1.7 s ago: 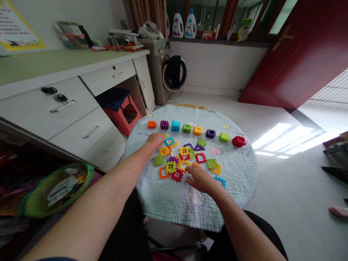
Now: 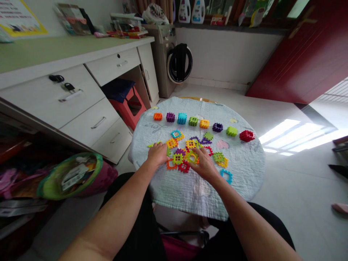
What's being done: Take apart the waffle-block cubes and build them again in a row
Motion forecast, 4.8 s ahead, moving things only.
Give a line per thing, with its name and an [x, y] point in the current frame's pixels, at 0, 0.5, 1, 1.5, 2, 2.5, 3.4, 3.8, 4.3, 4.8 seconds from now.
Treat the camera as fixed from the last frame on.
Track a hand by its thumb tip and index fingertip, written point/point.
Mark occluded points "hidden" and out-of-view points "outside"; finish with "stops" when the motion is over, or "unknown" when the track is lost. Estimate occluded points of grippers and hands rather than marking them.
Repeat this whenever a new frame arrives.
lime green square piece with round hole: [192, 158] [188, 160] [189, 159] [190, 157] [192, 155] [194, 155] [232, 128] stops
lime green window square piece: [178, 159] [177, 159] [181, 157] [187, 156] [191, 154] [193, 153] [232, 129] [231, 130] hidden hidden
left hand: [168, 158]/[167, 150] [174, 163]/[177, 153] [182, 164]/[183, 154] [188, 163]/[188, 152] [194, 158]/[189, 150] [195, 157]/[192, 149] [189, 149]/[188, 143] [189, 149]/[188, 143] [188, 149]/[187, 143] [178, 143]/[177, 138]
right hand: [189, 162]/[190, 150] [187, 165]/[186, 154] [187, 164]/[186, 152] [187, 163]/[186, 153] [190, 160]/[189, 153] [193, 159]/[190, 151] [234, 133]/[233, 126] [233, 134]/[232, 127] [231, 136]/[233, 128] [223, 162]/[221, 155]

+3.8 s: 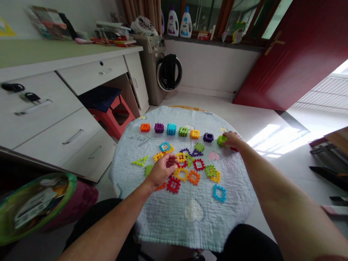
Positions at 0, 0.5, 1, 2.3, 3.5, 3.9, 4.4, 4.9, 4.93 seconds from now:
green window square piece: [210, 171] [210, 171] [210, 171] [215, 161] hidden hidden [213, 164] stops
green solid square piece: [199, 147] [199, 147] [199, 147] [199, 147] [198, 147] [197, 146] [214, 158] [213, 161] [213, 161]
left hand: [178, 167]/[177, 159] [177, 167]/[176, 159] [165, 160]/[164, 154] [168, 159]/[168, 154] [167, 157]/[167, 153] [167, 157]/[167, 153] [160, 153]/[159, 148] [146, 146]/[144, 142] [145, 146]/[143, 142]
right hand: [224, 144]/[222, 137] [222, 148]/[223, 139] [215, 178]/[213, 169] [218, 164]/[218, 159] [200, 148]/[201, 145] [197, 151]/[200, 146] [214, 162]/[216, 155] [213, 168]/[216, 160] [213, 168]/[216, 160]

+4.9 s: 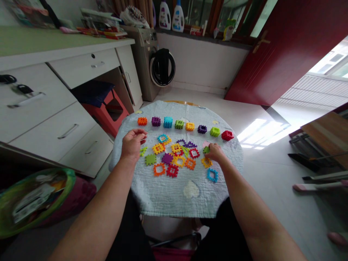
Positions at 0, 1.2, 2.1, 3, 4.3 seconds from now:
green solid square piece: [151, 159] [151, 159] [151, 159] [152, 157] [173, 150]
green window square piece: [207, 151] [178, 123] hidden hidden hidden
green solid square piece: [207, 149] [177, 122] stops
left hand: [146, 135]/[144, 132] [136, 135]/[134, 133] [146, 160]/[150, 154] [148, 163]/[151, 157] [175, 157]/[173, 145]
right hand: [207, 155]/[209, 149] [179, 126]/[179, 121] [198, 170]/[194, 163] [198, 172]/[192, 171] [179, 160]/[174, 150]

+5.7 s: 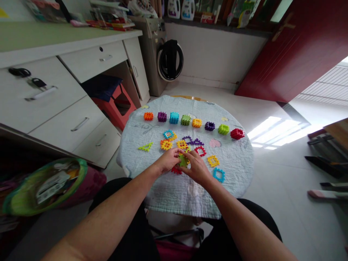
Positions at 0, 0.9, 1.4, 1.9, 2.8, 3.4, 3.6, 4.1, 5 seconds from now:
lime green triangle piece: [146, 147] [146, 147] [146, 147] [146, 147] [148, 147] [149, 146] [152, 147] [162, 150] [161, 151]
green solid square piece: [184, 160] [186, 117] stops
blue square piece with round hole: [219, 175] [219, 175] [219, 175] [219, 175] [219, 175] [219, 175] [219, 175] [218, 175] [193, 147]
left hand: [182, 163]/[185, 154] [166, 137]/[165, 133] [166, 137]/[166, 133] [166, 137]/[166, 133] [160, 150]/[162, 150] [145, 151]/[148, 146] [147, 152]/[149, 148] [159, 154]/[159, 149] [185, 145]/[195, 154]
right hand: [179, 168]/[180, 153] [186, 120]/[188, 114] [186, 122]/[187, 115] [186, 123]/[186, 116] [216, 160]/[210, 156] [207, 158]/[202, 157] [209, 157]/[203, 158] [219, 181]/[218, 174] [193, 147]/[189, 150]

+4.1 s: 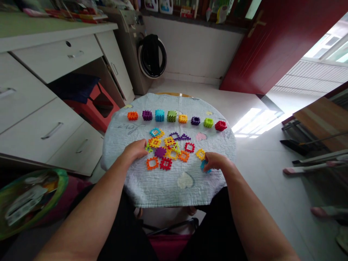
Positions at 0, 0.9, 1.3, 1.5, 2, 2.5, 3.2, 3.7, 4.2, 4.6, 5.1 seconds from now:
blue square piece with round hole: [206, 166] [179, 142] [179, 150] [178, 149] [172, 150] [156, 130] [154, 123] [161, 111] stops
blue window square piece: [156, 133] [156, 133] [156, 133] [156, 133] [156, 133] [156, 133] [154, 124] [161, 112] stops
left hand: [146, 153]/[147, 148] [170, 141]/[180, 148] [173, 150]/[177, 149] [174, 151]/[176, 148] [172, 157]/[173, 145] [156, 136]/[152, 130] [155, 127]/[151, 120] [158, 115]/[160, 109] stops
right hand: [206, 171]/[205, 165] [178, 142]/[175, 145] [176, 150]/[176, 146] [176, 149]/[178, 146] [172, 155]/[172, 146] [178, 150]/[178, 142] [178, 150]/[178, 142] [179, 151]/[178, 143] stops

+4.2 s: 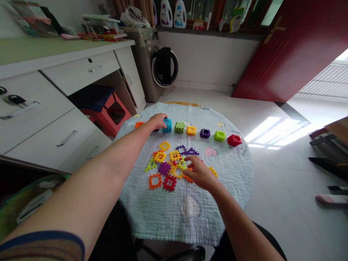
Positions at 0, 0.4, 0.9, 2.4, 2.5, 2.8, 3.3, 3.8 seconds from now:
purple solid square piece: [164, 168] [164, 168] [164, 168] [164, 170] [165, 169] [164, 169] [172, 171] [171, 172]
left hand: [165, 127]/[167, 119] [166, 127]/[168, 119] [165, 128]/[168, 120] [162, 173]/[165, 162] [163, 175]/[167, 161] [164, 175]/[166, 163] [179, 180]/[175, 164] [172, 181]/[175, 165]
right hand: [184, 171]/[183, 162] [184, 171]/[183, 163] [184, 171]/[183, 163] [197, 178]/[192, 180] [198, 178]/[193, 179] [200, 177]/[195, 176] [173, 181]/[172, 166] [176, 177]/[171, 167]

